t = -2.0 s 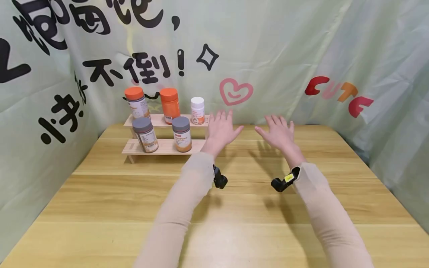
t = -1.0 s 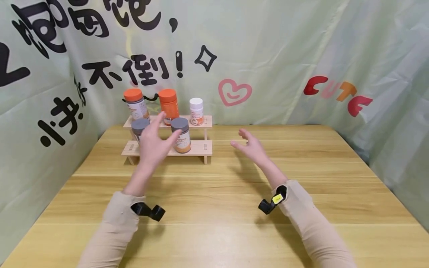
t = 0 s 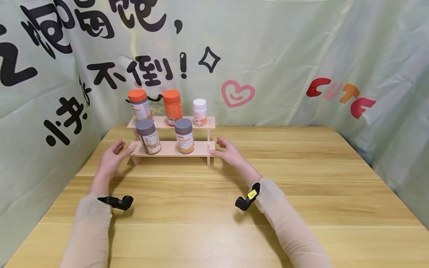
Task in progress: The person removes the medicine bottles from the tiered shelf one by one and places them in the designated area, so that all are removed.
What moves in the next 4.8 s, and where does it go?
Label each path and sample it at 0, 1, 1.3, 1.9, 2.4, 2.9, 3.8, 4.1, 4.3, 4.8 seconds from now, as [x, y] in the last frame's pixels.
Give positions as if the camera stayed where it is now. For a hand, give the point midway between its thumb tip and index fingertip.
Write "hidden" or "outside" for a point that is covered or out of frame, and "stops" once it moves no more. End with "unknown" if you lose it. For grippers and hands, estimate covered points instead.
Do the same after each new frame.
two-tier wooden shelf: [171, 139] [171, 139] [171, 139] [176, 142] [182, 145] [188, 148] [197, 150] stops
small white medicine bottle: [200, 112] [200, 112] [200, 112] [206, 115] [212, 118] [219, 120] [229, 122] stops
solid orange medicine bottle: [173, 107] [173, 107] [173, 107] [178, 109] [184, 113] [191, 115] [201, 117] stops
white-labeled bottle with orange cap: [141, 106] [141, 106] [141, 106] [145, 109] [150, 111] [156, 113] [166, 115] stops
left hand: [128, 143] [136, 146] [137, 146] [142, 149] [145, 153] [150, 157] [159, 157] stops

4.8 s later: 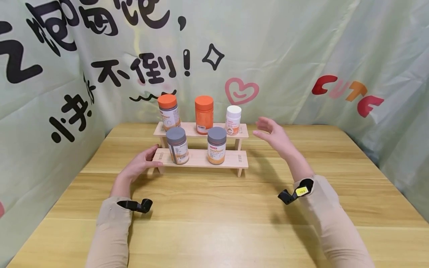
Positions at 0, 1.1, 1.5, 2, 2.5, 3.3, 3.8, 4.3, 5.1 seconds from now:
small white medicine bottle: [233, 121] [232, 120] [231, 120] [238, 119] [258, 117] [271, 132] [269, 141] stops
right hand: [260, 124] [237, 113] [235, 115] [244, 113] [264, 112] [278, 126] [276, 136] [275, 137] [283, 125]

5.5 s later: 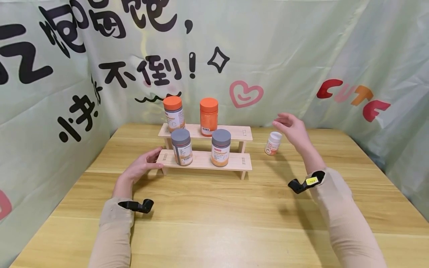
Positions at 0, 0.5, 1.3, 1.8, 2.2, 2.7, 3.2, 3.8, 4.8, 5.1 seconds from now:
solid orange medicine bottle: [209, 117] [209, 117] [209, 117] [209, 117] [208, 117] [209, 117] [218, 113] [242, 108] [290, 112] [299, 118]
right hand: [280, 117] [256, 106] [224, 105] [215, 107] [211, 109] [213, 110] [223, 104] [249, 100] [299, 104] [308, 111]

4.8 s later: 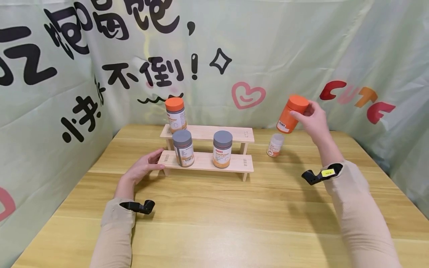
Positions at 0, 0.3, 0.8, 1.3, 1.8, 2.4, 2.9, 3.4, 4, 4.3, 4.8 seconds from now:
solid orange medicine bottle: [292, 114] [302, 120] [304, 132] [301, 141] [300, 144] stops
right hand: [301, 106] [311, 113] [315, 126] [311, 134] [310, 138] [309, 138] [312, 135] [316, 130] [305, 116] [286, 111] [249, 101]

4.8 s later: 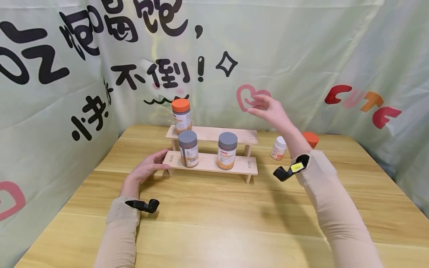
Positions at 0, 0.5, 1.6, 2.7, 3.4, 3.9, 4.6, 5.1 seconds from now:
white-labeled bottle with orange cap: [182, 117] [182, 117] [182, 116] [183, 117] [198, 112] [221, 111] [252, 107] [277, 110]
right hand: [254, 103] [221, 101] [186, 107] [185, 109] [202, 102] [226, 101] [260, 98] [286, 100]

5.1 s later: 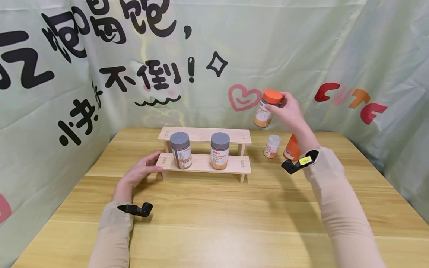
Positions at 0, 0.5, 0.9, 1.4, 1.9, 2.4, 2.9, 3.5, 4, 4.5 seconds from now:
white-labeled bottle with orange cap: [267, 109] [295, 111] [316, 116] [333, 124] [330, 139] [325, 147] [324, 148] stops
right hand: [276, 99] [305, 102] [327, 106] [344, 116] [342, 132] [336, 140] [333, 143] [339, 137] [336, 127] [310, 125]

